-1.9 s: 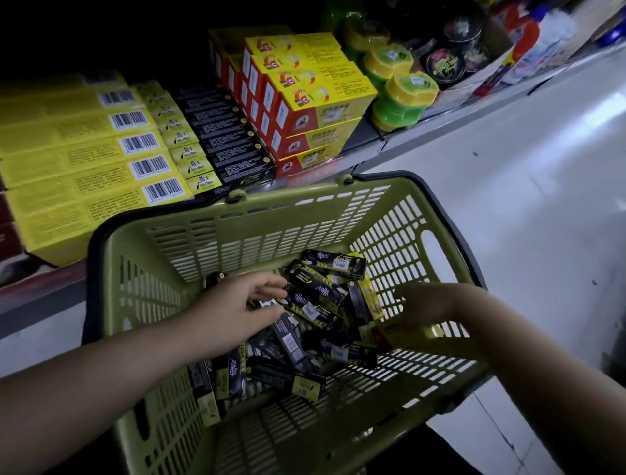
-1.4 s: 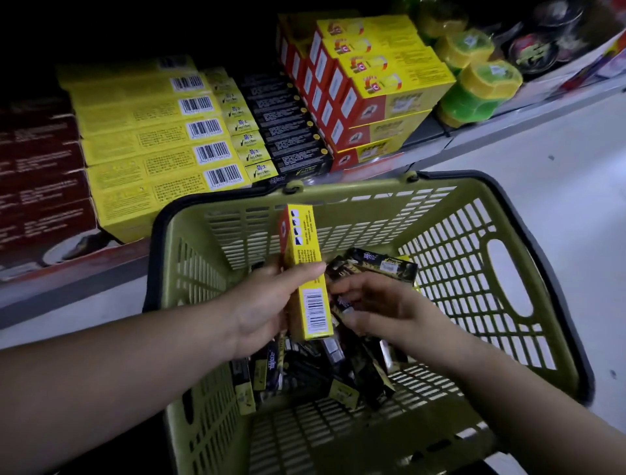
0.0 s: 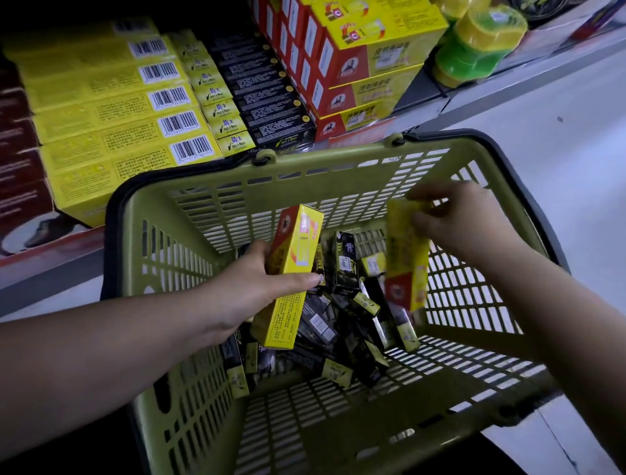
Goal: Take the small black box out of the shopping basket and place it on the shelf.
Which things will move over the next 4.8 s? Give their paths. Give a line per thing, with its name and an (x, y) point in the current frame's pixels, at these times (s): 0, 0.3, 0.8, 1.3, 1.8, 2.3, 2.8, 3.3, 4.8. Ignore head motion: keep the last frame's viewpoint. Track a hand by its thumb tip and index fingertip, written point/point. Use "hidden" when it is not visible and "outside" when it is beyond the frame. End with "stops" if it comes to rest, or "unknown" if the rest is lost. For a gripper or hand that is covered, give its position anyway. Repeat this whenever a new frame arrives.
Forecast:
yellow and red shoe cream box: (291, 276) (292, 285) (278, 267) (278, 282) (279, 285) (279, 281) (269, 209) (262, 183) (204, 31)
yellow and red shoe cream box: (406, 255) (333, 285) (351, 212) (307, 288) (308, 291) (309, 288) (313, 208) (316, 193) (256, 51)
yellow and red shoe cream box: (373, 264) (373, 264) (373, 264) (373, 264) (388, 292) (403, 278) (421, 142) (402, 118) outside
left hand: (330, 284)/(298, 251) (326, 290)/(312, 252) (307, 247)/(301, 248) (314, 283)/(303, 261) (317, 283)/(305, 260) (319, 276)/(307, 257) (303, 188)/(318, 193) (317, 158)/(314, 148) (244, 10)/(247, 35)
right hand: (413, 212)/(405, 195) (344, 228)/(334, 226) (392, 190)/(385, 205) (362, 295)/(364, 282) (393, 255)/(384, 225) (396, 276)/(390, 248) (433, 211)/(450, 162) (337, 187)/(344, 142) outside

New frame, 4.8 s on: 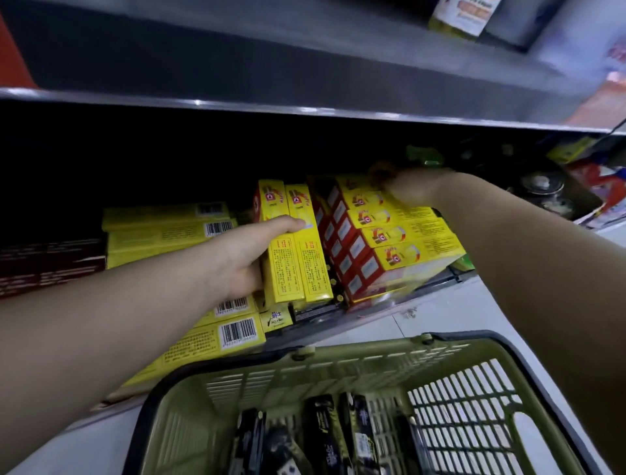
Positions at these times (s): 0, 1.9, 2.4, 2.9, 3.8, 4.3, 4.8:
yellow and red shoe cream box: (277, 242) (285, 203) (344, 141) (349, 159) stops
yellow and red shoe cream box: (308, 243) (361, 171) stops
left hand: (310, 228)/(304, 234) (289, 187)/(274, 192) (288, 229)/(275, 197) (361, 196)/(326, 174) (354, 213)/(317, 207) (381, 228)/(345, 216) (365, 335)/(358, 287)
right hand: (381, 178)/(375, 173) (310, 201)/(310, 185) (382, 142)/(377, 110) (396, 160)/(394, 144) (455, 211)/(445, 200) (438, 224)/(428, 211) (441, 302)/(443, 287)

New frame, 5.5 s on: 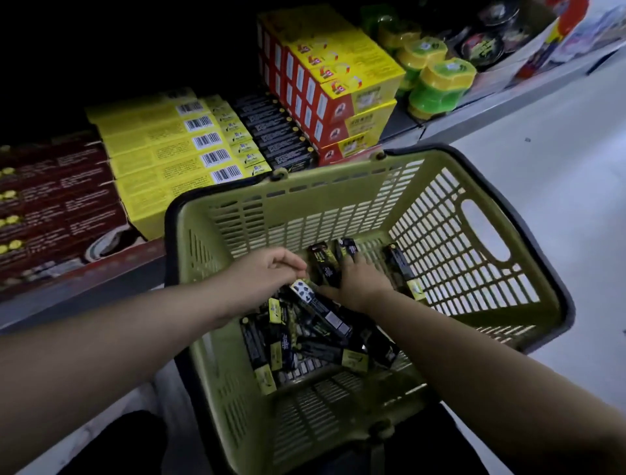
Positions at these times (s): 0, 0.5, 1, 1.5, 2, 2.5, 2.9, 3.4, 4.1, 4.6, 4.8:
small black box with yellow end: (325, 263) (309, 267) (288, 264) (274, 270) (283, 274) (278, 263) (287, 261) (233, 198) (181, 195) (183, 180) (191, 165)
small black box with yellow end: (321, 309) (319, 304) (316, 300) (314, 296) (340, 286) (319, 277) (322, 273) (313, 228) (276, 152) stops
left hand: (302, 273)/(313, 270) (293, 261)/(291, 265) (292, 258)/(295, 253) (281, 258)/(269, 244) (286, 261)/(294, 261) (282, 249)/(295, 251) (298, 257)/(300, 241) (244, 184)/(251, 203) (190, 169)/(195, 188) (195, 162)/(204, 180) (198, 145)/(202, 153)
right hand: (316, 285)/(346, 255) (319, 287)/(308, 294) (296, 289)/(287, 292) (319, 309)/(320, 292) (312, 278)/(325, 264) (317, 259)/(302, 262) (309, 267)/(310, 235) (298, 244)/(300, 213) (299, 148)/(258, 129) (292, 154)/(259, 137) (284, 159)/(260, 138)

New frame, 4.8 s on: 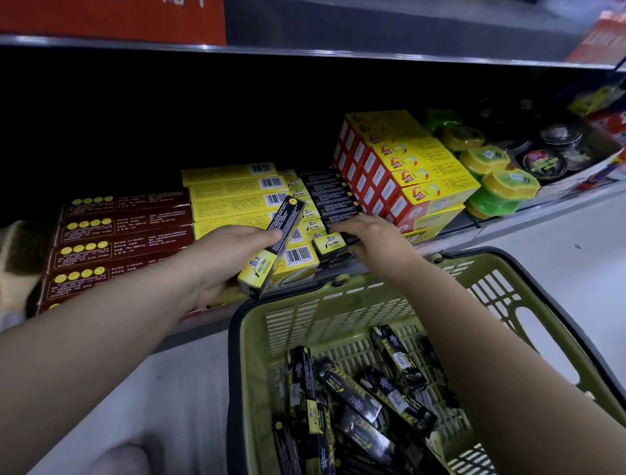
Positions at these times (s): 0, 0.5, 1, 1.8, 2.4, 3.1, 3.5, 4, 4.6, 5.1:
small black box with yellow end: (272, 246) (307, 230) (334, 216) (337, 225) (341, 220) stops
small black box with yellow end: (399, 358) (399, 358) (399, 358) (399, 358) (393, 348) (359, 363) (335, 359) (357, 368) (356, 367) (344, 336)
small black box with yellow end: (397, 401) (397, 401) (397, 401) (397, 401) (397, 401) (388, 392) (384, 388) (395, 385) (409, 376) (380, 330)
left hand: (285, 231)/(283, 235) (339, 222)/(326, 206) (326, 258)/(312, 194) (331, 251)/(317, 207) (383, 328)/(394, 312) (383, 356)/(360, 348) (380, 356)/(343, 335) (390, 360)/(367, 359) (398, 366)/(357, 332) (383, 340)/(382, 324)
right hand: (351, 245)/(331, 222) (322, 235)/(315, 186) (346, 213)/(326, 194) (349, 246)/(328, 204) (394, 362)/(406, 338) (383, 389)/(367, 382) (394, 403)/(392, 374) (393, 395)/(368, 375) (402, 347)/(374, 347) (393, 324)/(406, 252)

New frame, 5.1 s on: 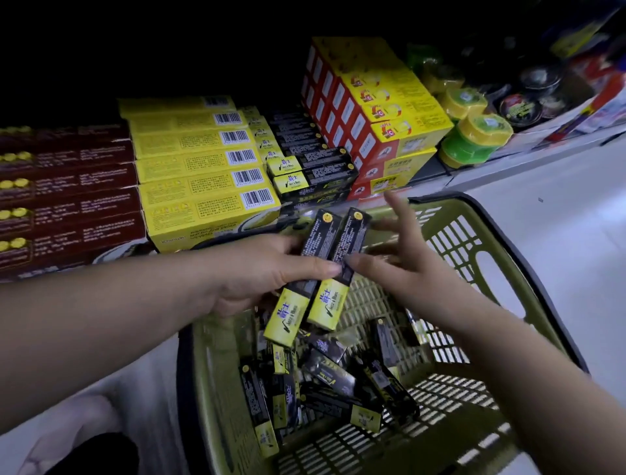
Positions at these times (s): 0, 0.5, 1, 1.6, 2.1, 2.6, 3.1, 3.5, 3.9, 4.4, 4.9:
small black box with yellow end: (302, 277) (207, 178) (202, 162) (215, 148) (217, 151) (220, 147) (258, 109) (284, 115) (282, 117) (284, 133) (294, 134)
small black box with yellow end: (338, 269) (302, 152) (294, 140) (288, 136) (286, 134) (294, 149) stops
left hand: (340, 279)/(343, 266) (244, 147)/(246, 174) (230, 157)/(224, 159) (233, 144)/(221, 130) (234, 148)/(223, 130) (239, 147)/(232, 130) (260, 124)/(244, 92) (298, 187)/(256, 113) (294, 205)/(256, 138) (295, 200)/(257, 134) (333, 216)/(319, 152)
right hand: (349, 260)/(370, 191) (320, 155)/(307, 115) (337, 115)/(295, 105) (322, 131)/(309, 130) (318, 136)/(310, 137) (331, 138)/(300, 129) (266, 120)/(253, 86) (306, 119)/(292, 96) (321, 117)/(283, 90) (314, 142)/(289, 119) (353, 216)/(326, 195)

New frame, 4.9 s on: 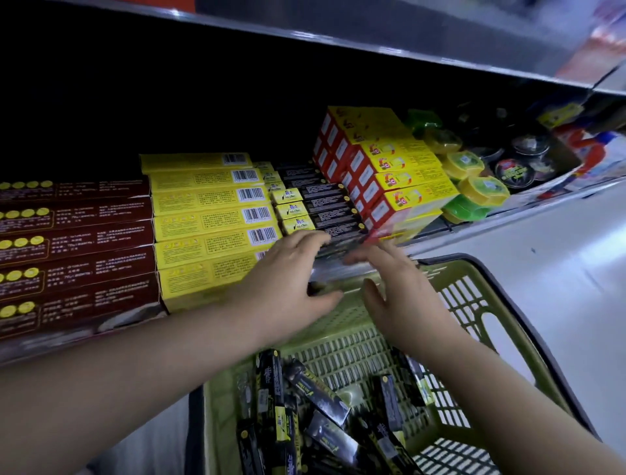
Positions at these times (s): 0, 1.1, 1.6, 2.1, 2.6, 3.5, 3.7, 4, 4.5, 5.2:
small black box with yellow end: (389, 404) (327, 386) (316, 379) (313, 363) (308, 366) (304, 322) (275, 288) (219, 243) (202, 212) (208, 208)
small black box with yellow end: (386, 446) (386, 446) (370, 400) (340, 377) (333, 385) (340, 341) (305, 297) (239, 244) (218, 209) (225, 205)
small black box with yellow end: (414, 377) (414, 377) (414, 377) (414, 377) (406, 367) (377, 341) (345, 298) (305, 261) (292, 162) (292, 171)
left hand: (351, 286)/(337, 220) (363, 384)/(340, 366) (353, 381)/(318, 363) (358, 360)/(327, 345) (341, 380)/(334, 359) (347, 308)/(344, 286) (315, 265)/(313, 255) (256, 216)/(250, 216) (232, 191)/(220, 189) (240, 192)/(224, 190)
right hand: (368, 283)/(342, 260) (348, 365)/(340, 378) (365, 426)/(369, 399) (340, 397)/(339, 355) (385, 359)/(385, 351) (376, 308)/(360, 309) (338, 259)/(334, 224) (312, 227)/(314, 200) (283, 145)/(307, 130) (317, 174)/(294, 161)

